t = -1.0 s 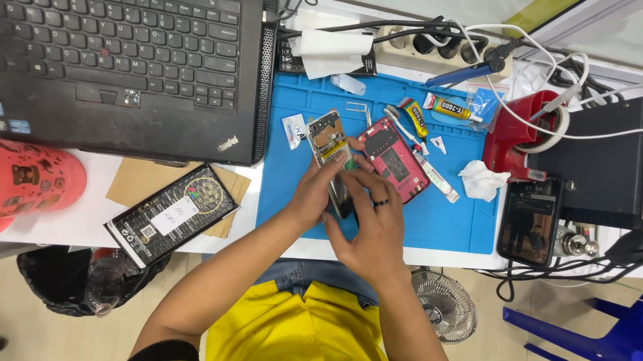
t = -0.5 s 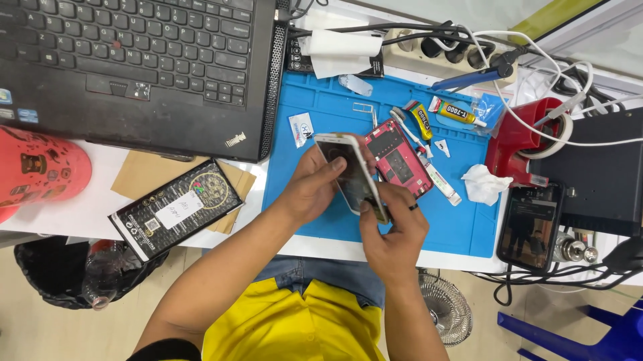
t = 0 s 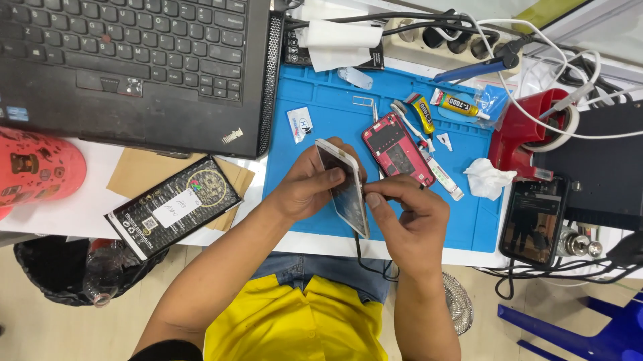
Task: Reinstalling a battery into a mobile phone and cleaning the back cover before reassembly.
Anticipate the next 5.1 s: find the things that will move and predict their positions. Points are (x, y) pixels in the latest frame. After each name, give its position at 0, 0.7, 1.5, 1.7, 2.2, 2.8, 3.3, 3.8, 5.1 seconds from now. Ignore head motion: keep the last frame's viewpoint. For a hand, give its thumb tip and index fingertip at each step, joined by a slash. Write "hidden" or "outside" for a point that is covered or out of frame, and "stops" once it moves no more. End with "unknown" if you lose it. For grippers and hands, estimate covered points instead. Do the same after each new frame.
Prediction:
white smartphone: (344, 189) (344, 191) (359, 162) (361, 162) (361, 163) (360, 165) (349, 167) (344, 168) (345, 182)
left hand: (350, 172)/(346, 170) (350, 174)/(348, 173) (339, 153)/(357, 128) (341, 153)/(359, 130) (339, 151)/(361, 131) (339, 151)/(361, 128) (338, 145)/(358, 129) (337, 143)/(357, 132) (336, 157)/(356, 151)
right hand: (371, 194)/(367, 189) (370, 189)/(367, 192) (371, 187)/(369, 179) (371, 187)/(369, 180) (369, 191)/(370, 182) (367, 194)/(368, 185) (359, 196)/(358, 188) (374, 167)/(367, 162) (373, 184)/(371, 182)

